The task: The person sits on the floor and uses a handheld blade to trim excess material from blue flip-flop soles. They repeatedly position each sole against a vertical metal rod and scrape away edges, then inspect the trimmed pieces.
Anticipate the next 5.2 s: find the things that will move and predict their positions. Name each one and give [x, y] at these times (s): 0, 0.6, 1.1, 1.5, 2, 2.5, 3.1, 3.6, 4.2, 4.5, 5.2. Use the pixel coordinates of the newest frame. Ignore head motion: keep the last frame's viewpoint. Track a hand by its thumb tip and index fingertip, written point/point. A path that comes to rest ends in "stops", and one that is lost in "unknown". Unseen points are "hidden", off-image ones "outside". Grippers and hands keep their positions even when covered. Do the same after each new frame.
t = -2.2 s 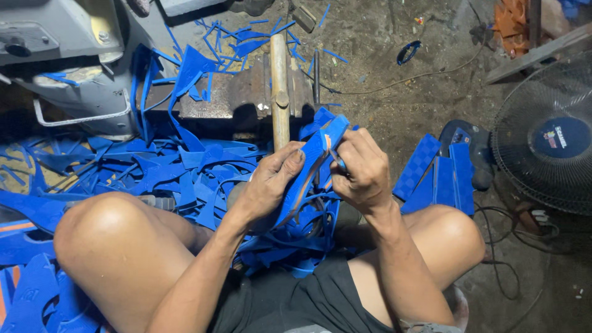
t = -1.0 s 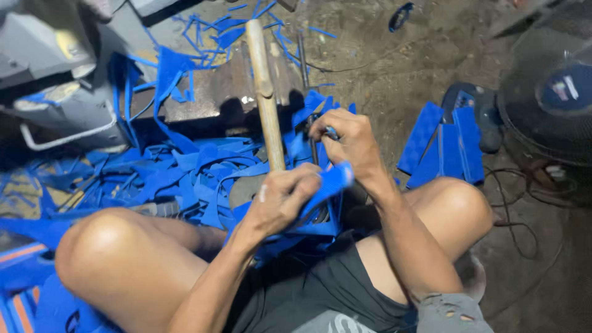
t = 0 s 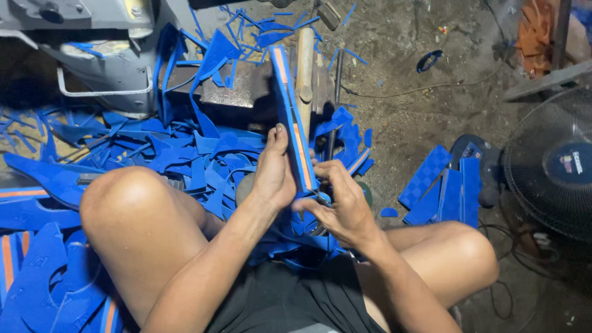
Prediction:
blue foam sole piece with orange stripe: [292, 125] [303, 141] [304, 143] [303, 144] [303, 146] [304, 146] [305, 144] [316, 139] [335, 136] [336, 136] [303, 103]
blue-handled knife: [324, 197] hidden hidden hidden hidden hidden hidden [335, 194] [352, 207] [343, 213] [358, 212]
left hand: [280, 126]/[294, 133] [286, 140]/[298, 152] [288, 145]/[302, 156] [287, 146]/[302, 157] [286, 149]/[301, 160] [286, 148]/[299, 159] [285, 146]/[299, 157] [291, 141]/[304, 155] [302, 144]/[315, 140] [303, 141]/[313, 139] [280, 119]/[293, 126]
right hand: [294, 207]/[313, 174] [343, 183]/[365, 174] [335, 112]/[338, 108] [326, 113]/[329, 111] [324, 116]/[329, 119] [326, 118]/[329, 122] [315, 128]/[304, 133] [319, 146]/[315, 160] [328, 162]/[327, 178] [320, 167]/[320, 182] [345, 165]/[342, 180]

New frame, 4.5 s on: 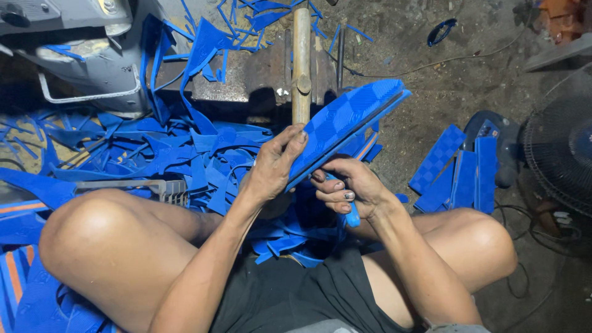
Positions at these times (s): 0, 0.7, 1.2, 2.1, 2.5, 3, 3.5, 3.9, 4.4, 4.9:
blue foam sole piece with orange stripe: [339, 130] [301, 94] [325, 167] [307, 142] [307, 142] [309, 143] [311, 145] [315, 136] [327, 127] [349, 133]
blue-handled knife: [350, 211] [365, 209] [388, 167] hidden hidden hidden hidden [324, 185] [334, 210] [354, 227]
left hand: [303, 137]/[314, 133] [277, 114]/[292, 120] [306, 165]/[319, 186] [285, 152]/[296, 151] [284, 153]/[297, 157] [284, 154]/[297, 158] [285, 158]/[297, 156] [289, 150]/[299, 147] [293, 143]/[304, 139] [300, 145]/[310, 140]
right hand: [323, 164]/[324, 179] [350, 160]/[347, 176] [395, 121]/[389, 115] [344, 135]/[344, 132] [327, 128]/[327, 127] [326, 130]/[328, 131] [321, 135]/[320, 140] [319, 141]/[308, 143] [316, 158]/[313, 171] [322, 182]/[323, 198]

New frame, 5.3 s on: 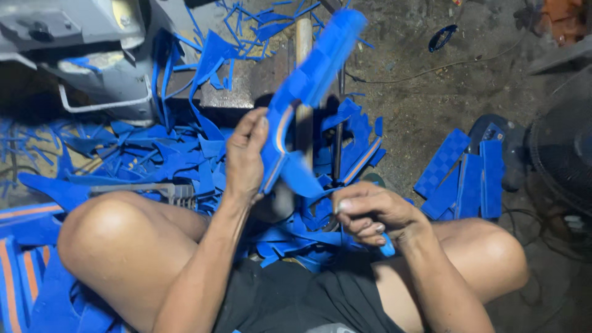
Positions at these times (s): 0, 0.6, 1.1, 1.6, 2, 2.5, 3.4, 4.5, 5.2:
blue foam sole piece with orange stripe: [303, 93] [303, 150] [312, 164] [311, 170] [317, 185] [325, 197] [268, 98] [269, 117] [318, 149]
blue-handled knife: [384, 242] [367, 156] [323, 164] [323, 168] [336, 155] [351, 152] [377, 147] [312, 199] [338, 142]
left hand: [273, 125]/[281, 116] [287, 114]/[302, 123] [295, 120]/[309, 118] [293, 129]/[309, 133] [307, 141]/[320, 142] [320, 154]/[323, 148] [235, 114]/[287, 94] [244, 109]/[263, 108] [298, 141]/[313, 144]
right hand: [344, 204]/[344, 216] [354, 149]/[358, 143] [328, 170]/[322, 142] [326, 167]/[326, 144] [327, 148]/[336, 133] [349, 131]/[354, 125] [358, 137]/[357, 135] [311, 198]/[308, 180] [339, 146]/[335, 134]

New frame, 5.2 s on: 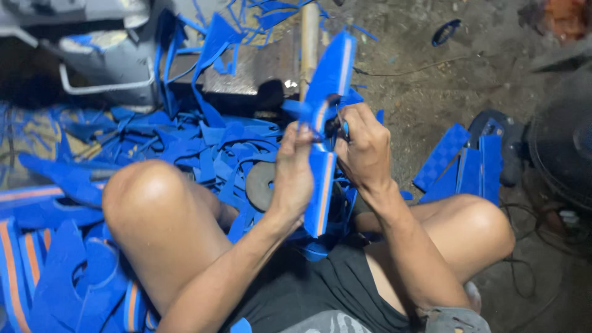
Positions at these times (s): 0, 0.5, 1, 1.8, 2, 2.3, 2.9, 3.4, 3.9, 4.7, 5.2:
blue foam sole piece with orange stripe: [324, 134] [317, 154] [326, 166] [308, 182] [280, 130] [264, 94] [262, 91] [287, 103] [268, 108] [274, 112] [285, 119]
blue-handled knife: [343, 128] [343, 147] [346, 139] [393, 104] [397, 102] [330, 167] [312, 180] [335, 165] [358, 150] [360, 153] [361, 145]
left hand: [304, 125]/[318, 130] [306, 116]/[314, 101] [318, 128]/[324, 114] [315, 137]/[336, 139] [254, 106]/[307, 114] [250, 93]/[275, 99] [243, 92]/[260, 98] [269, 102]/[283, 105] [264, 108]/[276, 117] [263, 108]/[271, 113] [284, 120]/[286, 122]
right hand: [344, 132]/[341, 120] [341, 150]/[340, 131] [349, 138]/[351, 125] [377, 105]/[358, 91] [384, 100]/[373, 92] [299, 180]/[317, 155] [319, 187]/[310, 167] [310, 164]/[312, 155] [339, 146]/[330, 138] [325, 159]/[317, 136] [335, 138]/[331, 131]

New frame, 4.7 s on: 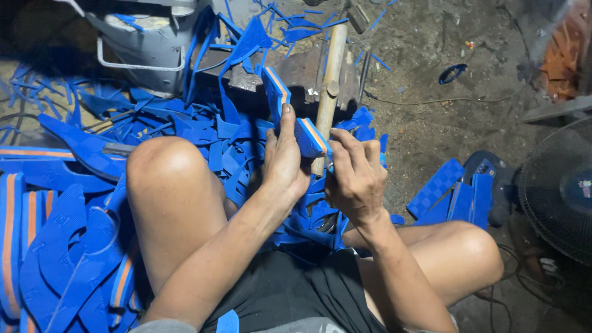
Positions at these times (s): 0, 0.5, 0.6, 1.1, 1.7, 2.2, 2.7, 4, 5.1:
blue foam sole piece with orange stripe: [291, 116] [300, 124] [306, 135] [301, 112] [204, 119] [381, 152] [373, 141] [375, 145] hidden
blue-handled knife: [370, 163] [371, 156] [370, 135] [366, 169] [408, 135] [539, 227] [440, 210] [436, 221] [388, 110]
checkered rectangular blue foam sole piece: [435, 188] [435, 188] [435, 188] [435, 188] [435, 188] [435, 188] [442, 187] [425, 177] [324, 170]
left hand: [283, 109]/[287, 117] [300, 124]/[300, 128] [305, 126]/[304, 128] [307, 113]/[302, 115] [197, 133]/[178, 109] [373, 162]/[366, 139] [373, 168]/[371, 152] [368, 178]/[363, 176] [312, 141]/[326, 151]
right hand: [335, 164]/[332, 141] [347, 146]/[346, 139] [377, 136]/[372, 125] [343, 164]/[344, 156] [386, 122]/[386, 131] [517, 199]/[511, 206] [426, 200]/[442, 202] [433, 200]/[433, 201] [375, 97]/[362, 114]

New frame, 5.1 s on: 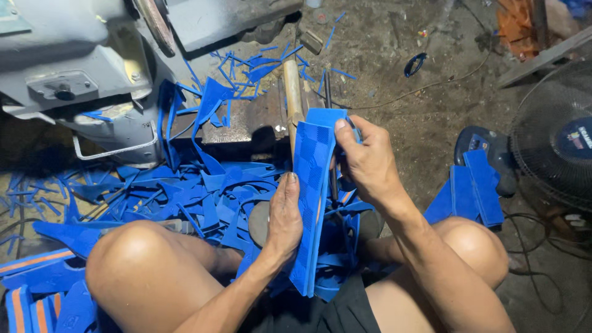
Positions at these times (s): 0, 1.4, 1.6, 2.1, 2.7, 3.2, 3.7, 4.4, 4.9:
blue-handled knife: [352, 130] [348, 168] [343, 185] [359, 178] [369, 172] [365, 174] [364, 175] [374, 163] [373, 169]
checkered rectangular blue foam sole piece: [313, 199] [260, 141] [268, 142] [277, 141] [287, 147] [293, 134] [293, 142] [312, 162] [314, 181]
left hand: [292, 175]/[309, 180] [232, 132]/[255, 127] [240, 133]/[270, 134] [248, 130]/[276, 130] [259, 134]/[275, 137] [269, 130]/[289, 131] [271, 143]/[291, 135] [291, 157]/[311, 153] [299, 174]/[314, 177]
right hand: [336, 121]/[331, 139] [324, 162]/[328, 151] [313, 190]/[312, 168] [322, 184]/[309, 162] [323, 176]/[318, 162] [323, 204]/[317, 188] [314, 198]/[314, 190] [325, 169]/[328, 166] [330, 185]/[331, 177]

